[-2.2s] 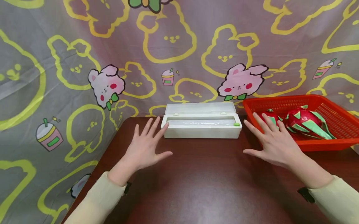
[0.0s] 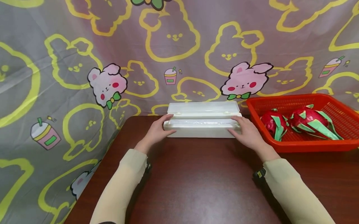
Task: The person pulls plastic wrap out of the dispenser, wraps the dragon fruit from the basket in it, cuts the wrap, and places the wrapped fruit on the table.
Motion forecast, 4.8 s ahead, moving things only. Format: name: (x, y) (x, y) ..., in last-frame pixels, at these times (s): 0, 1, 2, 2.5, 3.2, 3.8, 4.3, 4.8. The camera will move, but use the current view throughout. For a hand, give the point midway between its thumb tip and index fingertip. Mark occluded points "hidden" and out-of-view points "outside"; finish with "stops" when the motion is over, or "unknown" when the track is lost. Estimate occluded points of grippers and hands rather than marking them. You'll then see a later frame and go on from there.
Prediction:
left hand: (174, 123) (176, 120) (177, 120) (178, 120) (177, 118) (176, 117) (176, 113) (176, 113)
right hand: (230, 125) (232, 122) (230, 121) (230, 117) (230, 115) (230, 112) (230, 109) (231, 106)

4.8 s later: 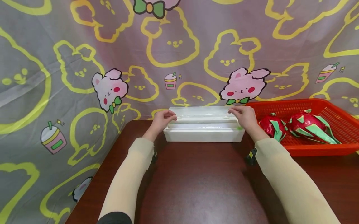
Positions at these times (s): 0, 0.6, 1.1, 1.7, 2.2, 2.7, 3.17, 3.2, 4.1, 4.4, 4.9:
clear plastic wrap sheet: (203, 120) (203, 119) (204, 117) (203, 114) (204, 112) (204, 110) (204, 107) (204, 107) (204, 103) stops
left hand: (176, 116) (174, 114) (173, 112) (172, 105) (170, 100) (170, 95) (169, 91) (169, 91) (168, 81) (167, 79) (166, 75)
right hand: (230, 110) (232, 106) (233, 104) (234, 97) (236, 93) (238, 88) (240, 83) (240, 82) (245, 74) (247, 71) (248, 67)

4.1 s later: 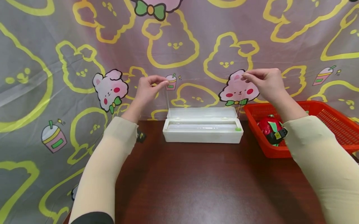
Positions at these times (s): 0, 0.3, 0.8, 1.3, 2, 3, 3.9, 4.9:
clear plastic wrap sheet: (204, 103) (204, 102) (204, 101) (204, 98) (204, 94) (205, 94) (207, 114) (206, 145)
left hand: (168, 82) (167, 80) (166, 76) (166, 69) (164, 61) (161, 74) (165, 109) (167, 150)
right hand: (244, 75) (245, 73) (246, 69) (248, 62) (251, 53) (257, 65) (260, 97) (252, 141)

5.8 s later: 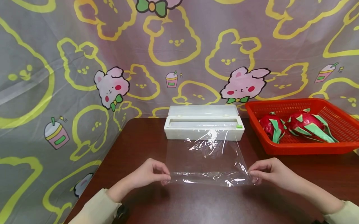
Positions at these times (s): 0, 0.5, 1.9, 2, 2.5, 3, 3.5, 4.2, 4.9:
clear plastic wrap sheet: (206, 159) (207, 164) (206, 169) stops
left hand: (170, 180) (168, 190) (165, 207) (164, 207) (164, 206) (170, 174) (171, 164) (171, 167) unknown
right hand: (249, 175) (249, 193) (249, 210) (249, 211) (257, 219) (246, 189) (244, 172) (260, 152) (272, 124)

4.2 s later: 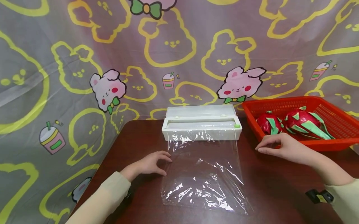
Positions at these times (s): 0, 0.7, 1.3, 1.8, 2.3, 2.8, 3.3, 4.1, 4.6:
right hand: (258, 151) (269, 123) (269, 108) (267, 114) (265, 118) (267, 118) (264, 117) (264, 120) (267, 117)

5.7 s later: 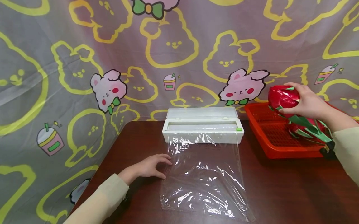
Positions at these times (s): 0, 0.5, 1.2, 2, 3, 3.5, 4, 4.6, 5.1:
red dragon fruit with green leaves: (288, 103) (280, 105) (248, 123) (215, 144) (198, 159) (196, 162) stops
right hand: (282, 98) (274, 100) (243, 120) (209, 143) (191, 158) (190, 161) (190, 164) (200, 159) (225, 163)

